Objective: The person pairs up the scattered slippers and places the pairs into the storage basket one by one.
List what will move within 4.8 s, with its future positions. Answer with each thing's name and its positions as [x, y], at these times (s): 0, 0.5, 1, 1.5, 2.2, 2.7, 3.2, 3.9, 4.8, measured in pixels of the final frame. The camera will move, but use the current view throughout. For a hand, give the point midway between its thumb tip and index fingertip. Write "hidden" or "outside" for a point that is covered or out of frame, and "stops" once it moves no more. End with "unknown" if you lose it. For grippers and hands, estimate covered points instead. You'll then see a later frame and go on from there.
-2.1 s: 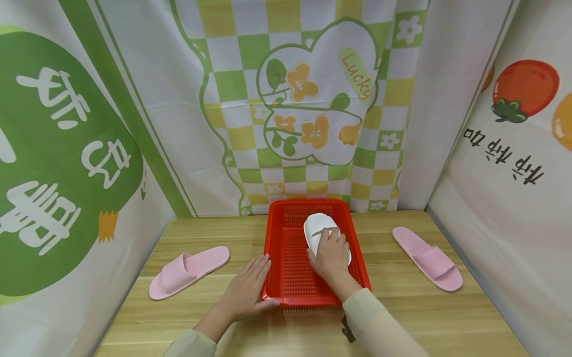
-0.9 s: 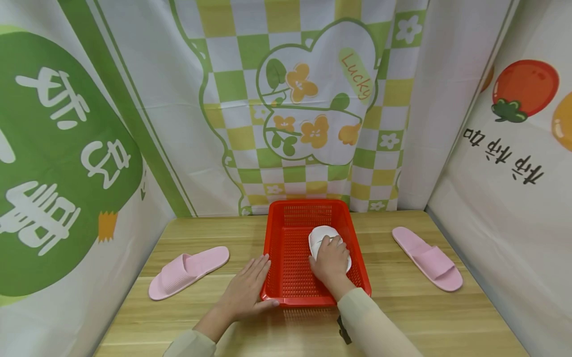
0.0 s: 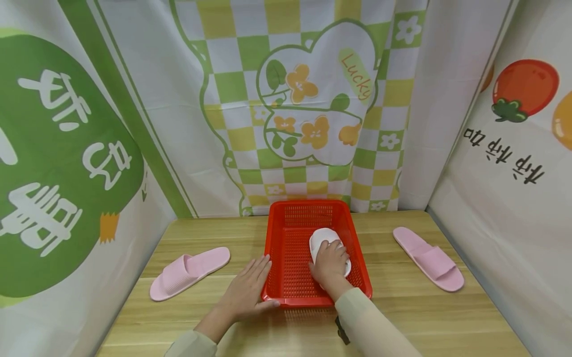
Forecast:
right hand: [310, 252] [311, 254] [312, 256] [311, 255] [311, 252] [312, 245] [313, 237] [323, 240] [357, 246]

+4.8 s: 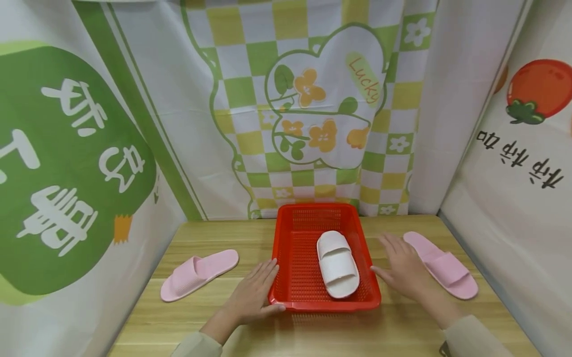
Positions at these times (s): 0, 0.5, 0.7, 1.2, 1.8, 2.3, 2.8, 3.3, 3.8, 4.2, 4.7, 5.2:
left hand: [274, 282] [260, 277] [252, 274] [226, 264] [209, 263] [200, 266] [195, 270] stops
right hand: [366, 250] [394, 249] [403, 248] [419, 250] [425, 255] [426, 257] [425, 260] [426, 259] [428, 261] stops

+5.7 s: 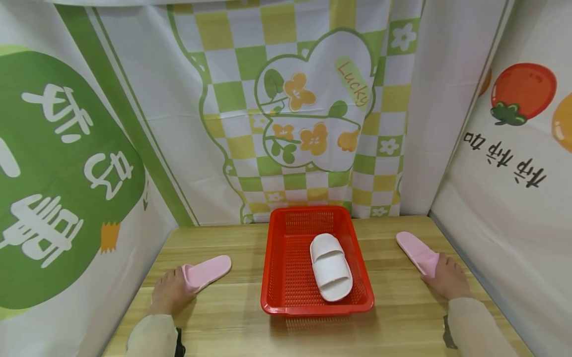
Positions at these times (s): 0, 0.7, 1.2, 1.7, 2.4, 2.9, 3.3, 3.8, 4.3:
pink slipper: [192, 279] [192, 279] [193, 280] [192, 280] [193, 276] [196, 271] [196, 264] [198, 254] [205, 247]
pink slipper: [431, 264] [431, 265] [431, 265] [432, 265] [433, 259] [433, 254] [434, 247] [430, 237] [420, 229]
left hand: [183, 280] [184, 282] [184, 281] [185, 281] [187, 277] [188, 272] [188, 266] [189, 256] [194, 248]
right hand: [421, 264] [420, 264] [421, 264] [423, 264] [423, 258] [423, 255] [425, 249] [422, 242] [412, 235]

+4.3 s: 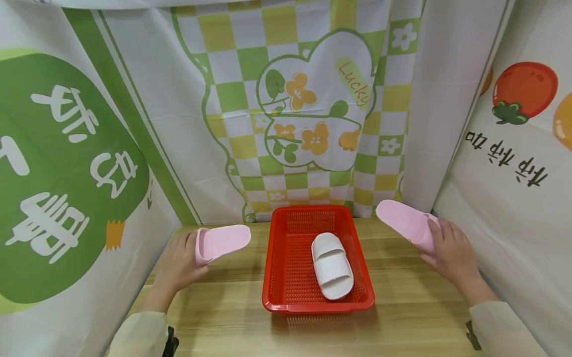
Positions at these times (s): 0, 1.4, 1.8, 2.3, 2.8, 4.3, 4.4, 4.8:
pink slipper: [207, 245] [242, 238] [250, 240] [258, 241] [266, 242] [279, 243] stops
pink slipper: [420, 228] [381, 220] [377, 222] [368, 225] [360, 226] [338, 242] [336, 243] [332, 246]
left hand: [196, 247] [227, 239] [235, 240] [244, 241] [251, 241] [264, 242] stops
right hand: [413, 234] [382, 227] [377, 229] [369, 231] [364, 232] [341, 248] [340, 249] [336, 253]

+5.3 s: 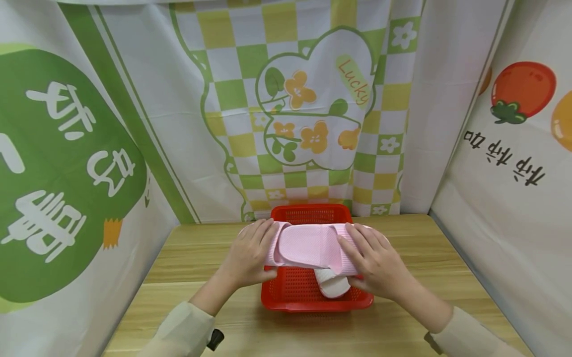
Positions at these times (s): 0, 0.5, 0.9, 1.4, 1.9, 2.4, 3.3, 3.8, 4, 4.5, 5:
pink slipper: [280, 243] [283, 244] [286, 245] [289, 248] stops
pink slipper: [328, 247] [326, 248] [325, 249] [322, 252] [320, 254] [320, 255] stops
right hand: [334, 254] [331, 255] [329, 256] [326, 258] [321, 259] [320, 260] [317, 260] [317, 261] [317, 262] [318, 266] [315, 267]

